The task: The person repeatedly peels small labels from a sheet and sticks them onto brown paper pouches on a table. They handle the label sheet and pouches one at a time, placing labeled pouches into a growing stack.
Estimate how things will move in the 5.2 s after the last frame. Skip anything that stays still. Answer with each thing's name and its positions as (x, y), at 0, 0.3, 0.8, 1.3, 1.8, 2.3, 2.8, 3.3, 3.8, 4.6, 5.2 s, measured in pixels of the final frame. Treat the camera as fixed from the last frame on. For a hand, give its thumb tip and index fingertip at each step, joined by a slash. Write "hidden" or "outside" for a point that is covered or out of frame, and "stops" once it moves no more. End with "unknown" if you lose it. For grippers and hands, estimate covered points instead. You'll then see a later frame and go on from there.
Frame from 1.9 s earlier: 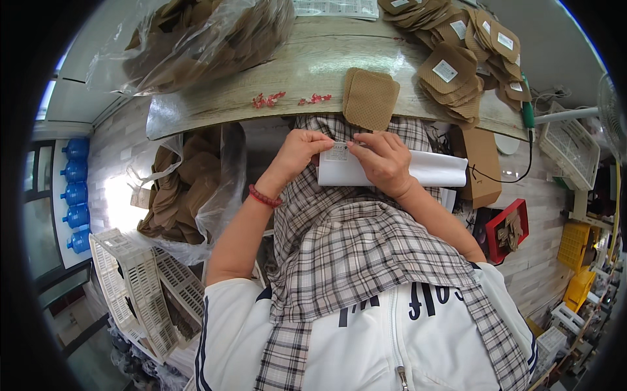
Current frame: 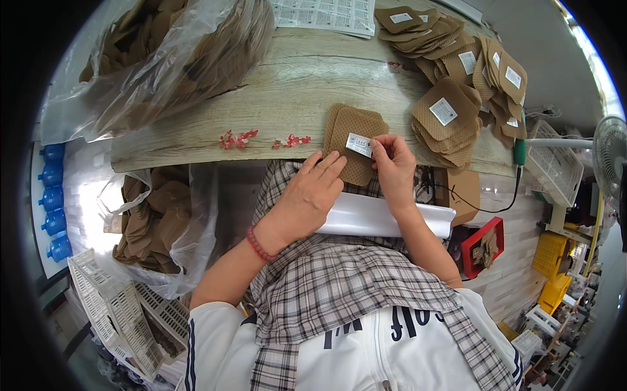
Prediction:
small white label: (360, 145) (359, 145) (358, 147) (359, 146) (357, 141) (451, 105) (454, 118) stops
brown paper pouch: (356, 146) (356, 146) (356, 146) (356, 146) (356, 141) (455, 107) (455, 117) stops
blank white backing sheet: (382, 217) (382, 217) (382, 217) (382, 217) (382, 217) (382, 217) (341, 237) (439, 219) (445, 221) (412, 219) (412, 219)
printed label sheet: (323, 14) (323, 14) (323, 14) (323, 14) (323, 14) (323, 14) (323, 14) (323, 14) (323, 14) outside outside
left hand: (326, 191)/(332, 187) (329, 191)/(330, 191) (331, 191)/(333, 188) (329, 189)/(335, 185) (333, 185)/(333, 185) (330, 181)/(329, 179) (260, 227)/(262, 226) (279, 239)/(285, 237) (330, 195)/(336, 188) (342, 38)/(346, 17) outside
right hand: (374, 142)/(374, 144) (373, 143)/(375, 145) (370, 143)/(374, 144) (382, 142)/(383, 127) (380, 127)/(387, 123) (470, 101)/(490, 101) (443, 137)/(469, 118) (367, 307)/(390, 217) (434, 251)/(444, 249) (416, 248)/(419, 245) (414, 248)/(415, 245)

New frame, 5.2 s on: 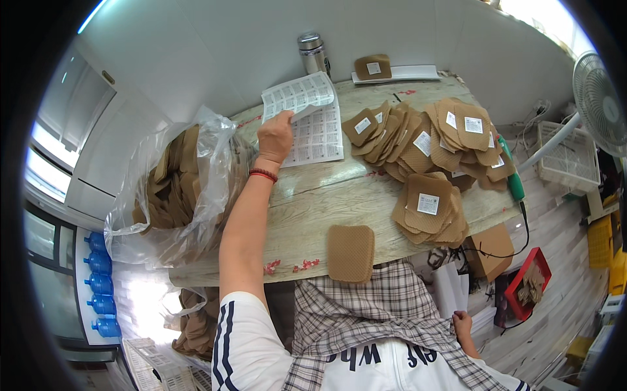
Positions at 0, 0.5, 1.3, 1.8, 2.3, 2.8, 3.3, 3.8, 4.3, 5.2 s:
printed label sheet: (298, 98) (256, 84) outside (227, 385) (186, 329) (196, 369) (264, 346) (312, 303) (321, 324) (324, 297)
printed label sheet: (315, 135) (315, 135) (315, 135) (300, 119) (290, 99) (303, 129) stops
left hand: (288, 118)/(291, 114) (218, 78)/(216, 84) outside outside outside outside/(175, 390) (328, 329)/(314, 314) (224, 290)/(211, 286) (234, 295)/(238, 298) (239, 273)/(248, 272)
right hand: (454, 316)/(455, 313) (458, 312)/(458, 309) (356, 182)/(360, 166) (329, 130)/(333, 133) (323, 106)/(327, 103) (282, 243)/(284, 215) (317, 317)/(307, 311) (368, 244)/(358, 235) (386, 265)/(379, 259) (387, 233)/(387, 240)

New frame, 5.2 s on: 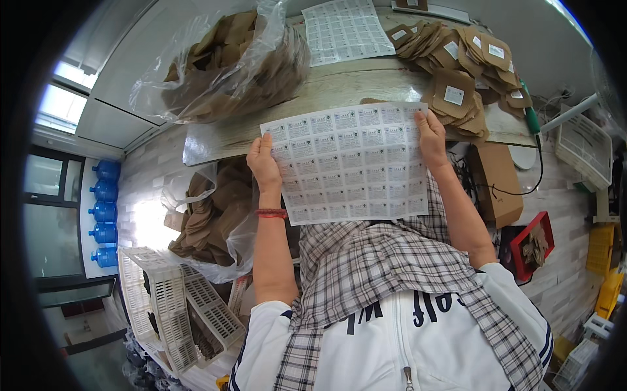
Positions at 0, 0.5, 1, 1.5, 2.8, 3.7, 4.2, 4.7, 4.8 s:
left hand: (264, 136)/(273, 138) (272, 135)/(279, 134) (273, 135)/(278, 133) (271, 135)/(277, 134) (370, 141)/(373, 119) (338, 140)/(338, 127) (316, 144)/(314, 131) (289, 145)/(288, 135) (284, 146)/(284, 137)

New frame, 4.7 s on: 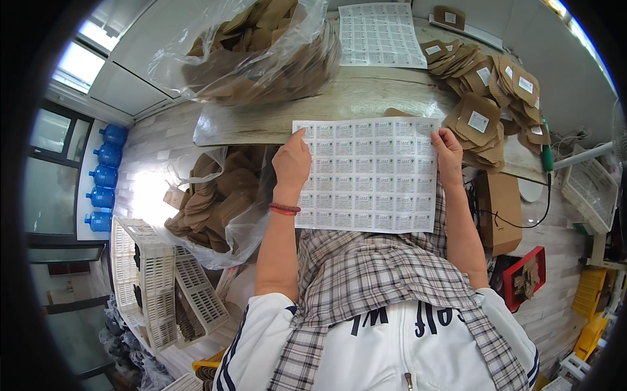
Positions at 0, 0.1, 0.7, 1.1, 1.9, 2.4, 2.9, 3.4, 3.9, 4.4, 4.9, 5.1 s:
left hand: (304, 143)/(305, 132) (299, 143)/(300, 134) (300, 159)/(303, 148) (312, 163)/(314, 151) (339, 164)/(344, 152) (360, 170)/(368, 154) (356, 172)/(362, 156) (345, 186)/(350, 168) (336, 185)/(340, 171) stops

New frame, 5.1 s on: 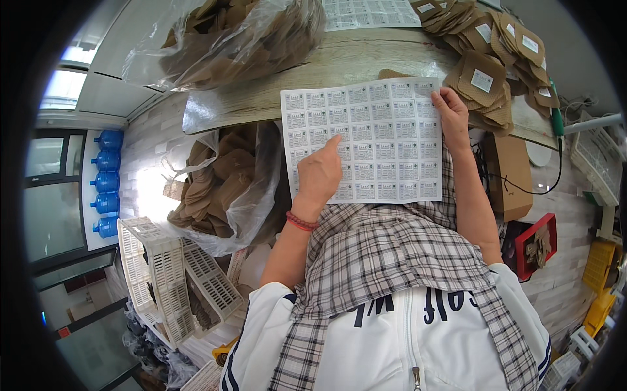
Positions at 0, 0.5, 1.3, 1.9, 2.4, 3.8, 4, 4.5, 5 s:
left hand: (334, 153)/(339, 139) (334, 152)/(339, 139) (334, 155)/(337, 138) (342, 156)/(346, 137) (388, 177)/(405, 154) stops

